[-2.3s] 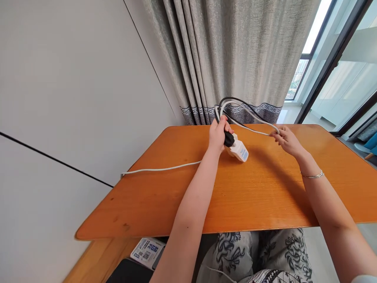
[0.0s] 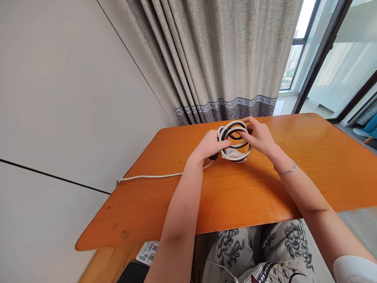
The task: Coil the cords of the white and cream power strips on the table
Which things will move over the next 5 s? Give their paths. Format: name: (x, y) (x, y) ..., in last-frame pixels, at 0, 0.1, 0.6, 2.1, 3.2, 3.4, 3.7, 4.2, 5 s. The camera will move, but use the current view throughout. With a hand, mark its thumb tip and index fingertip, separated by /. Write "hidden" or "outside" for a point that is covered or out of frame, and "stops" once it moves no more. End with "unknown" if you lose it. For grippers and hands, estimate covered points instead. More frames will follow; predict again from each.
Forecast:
white power strip with blue sockets and white cord: (234, 155) (236, 155) (245, 158) (242, 166) (246, 157) (252, 150) (242, 146) (229, 156) (235, 165)
cream power strip with black cord: hidden hidden hidden (238, 146) (257, 150) (261, 145) (251, 148) (244, 149) (227, 162)
left hand: (229, 143)/(227, 143) (229, 141)/(227, 140) (243, 142)/(243, 140) (248, 163)/(246, 125) (234, 142)/(237, 135) (214, 153)/(211, 153) (187, 139)/(178, 144) unknown
right hand: (237, 132)/(238, 126) (237, 132)/(239, 124) (240, 128)/(245, 117) (244, 124)/(241, 127) (278, 101)/(283, 94) (283, 98)/(288, 93) (262, 109)/(266, 106) (242, 132)/(241, 127) (249, 117)/(247, 114)

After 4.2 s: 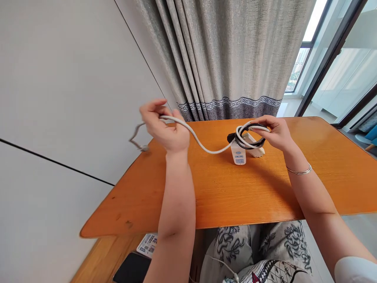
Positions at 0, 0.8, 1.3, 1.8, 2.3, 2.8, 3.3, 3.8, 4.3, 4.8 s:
white power strip with blue sockets and white cord: (239, 153) (245, 162) (260, 159) (265, 164) (264, 154) (233, 154) (179, 149) (169, 153) stops
cream power strip with black cord: (254, 147) (238, 159) (254, 160) (255, 168) (256, 162) (228, 164) (174, 160) (162, 162) stops
right hand: (251, 130)/(250, 126) (258, 117)/(257, 113) (286, 104)/(282, 98) (290, 102)/(284, 96) (282, 107)/(281, 104) (249, 126)/(250, 122) (239, 143)/(240, 141) (237, 145)/(237, 144) (241, 140)/(239, 141) (232, 150)/(228, 152)

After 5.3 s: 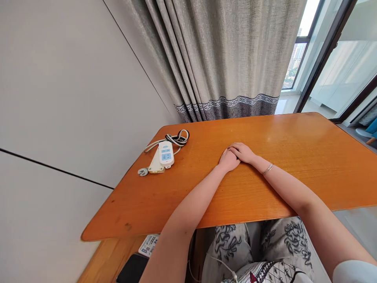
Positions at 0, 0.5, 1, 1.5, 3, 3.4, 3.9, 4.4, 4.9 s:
white power strip with blue sockets and white cord: (166, 153) (166, 153) (166, 153) (166, 153) (216, 155) (217, 154) (226, 148) (226, 148) (221, 148)
cream power strip with black cord: (157, 162) (157, 162) (157, 162) (157, 162) (207, 149) (208, 149) stops
left hand: (240, 157)/(241, 150) (240, 156)/(240, 149) (240, 156)/(240, 149) (213, 141)/(208, 133) (230, 145)/(231, 134) (231, 145)/(231, 134) (233, 148)/(234, 141) (234, 150)/(231, 139) (228, 151)/(230, 140)
right hand: (229, 149)/(226, 150) (230, 148)/(227, 150) (230, 149)/(227, 150) (232, 144)/(230, 141) (237, 140)/(241, 123) (239, 139)/(244, 121) (242, 135)/(240, 126) (237, 133)/(236, 124) (244, 130)/(242, 118)

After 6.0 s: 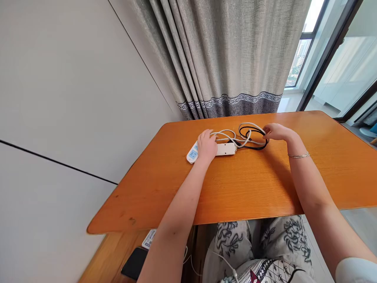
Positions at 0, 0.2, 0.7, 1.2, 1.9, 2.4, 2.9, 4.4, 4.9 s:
white power strip with blue sockets and white cord: (195, 152) (195, 155) (185, 153) (188, 153) stops
cream power strip with black cord: (220, 149) (220, 150) (219, 152) (221, 152) (220, 150) (224, 174) (237, 166) (207, 164) (209, 166)
left hand: (213, 141)/(218, 139) (214, 141)/(219, 139) (199, 141)/(202, 139) (228, 157)/(227, 148) (227, 150)/(231, 141) (233, 166)/(248, 155) (247, 125)/(248, 136) (160, 96)/(177, 115) (188, 99)/(198, 118)
right hand: (264, 138)/(262, 135) (255, 133)/(255, 130) (269, 128)/(262, 119) (258, 128)/(260, 131) (282, 97)/(274, 107) (317, 84)/(301, 74) (289, 94)/(278, 88) (265, 120)/(267, 127) (309, 99)/(308, 95)

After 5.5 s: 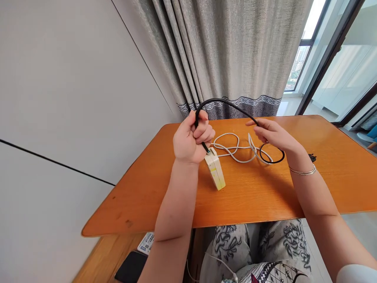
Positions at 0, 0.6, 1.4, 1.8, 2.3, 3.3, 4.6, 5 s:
cream power strip with black cord: (215, 169) (224, 164) (226, 170) (227, 171) (227, 171) (229, 171) (220, 160) (228, 164)
left hand: (192, 103)/(202, 119) (217, 109)/(226, 122) (240, 124)/(237, 137) (239, 125)/(237, 141) (238, 127)/(236, 141) (245, 126)/(242, 141) (185, 104)/(196, 125) (209, 109)/(219, 133)
right hand: (252, 128)/(245, 126) (237, 161)/(238, 162) (251, 139)/(248, 133) (249, 133)/(248, 118) (251, 125)/(246, 123) (256, 118)/(249, 130) (241, 143)/(238, 139) (242, 156)/(239, 154)

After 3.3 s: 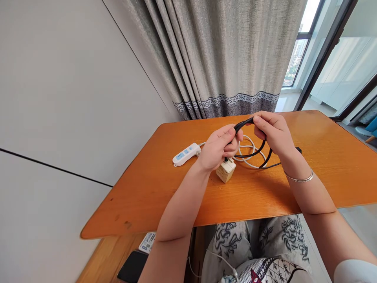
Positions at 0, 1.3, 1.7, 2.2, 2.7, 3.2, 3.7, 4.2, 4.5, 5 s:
cream power strip with black cord: (226, 170) (217, 159) (225, 163) (232, 168) (226, 167) (230, 171) (229, 173) (230, 174) (229, 173) (233, 174)
left hand: (240, 123)/(238, 139) (178, 102)/(190, 124) (202, 107)/(214, 132) (227, 126)/(227, 143) (225, 115)/(220, 138) (234, 123)/(228, 144) (239, 126)/(235, 147) (246, 136)/(234, 152) (242, 129)/(231, 147) (194, 107)/(201, 128)
right hand: (251, 115)/(245, 127) (238, 141)/(235, 137) (239, 155)/(236, 152) (237, 160)/(237, 161) (250, 145)/(248, 144) (246, 128)/(234, 116) (251, 131)/(238, 131) (248, 136)/(248, 139) (245, 130)/(247, 142) (231, 134)/(230, 117)

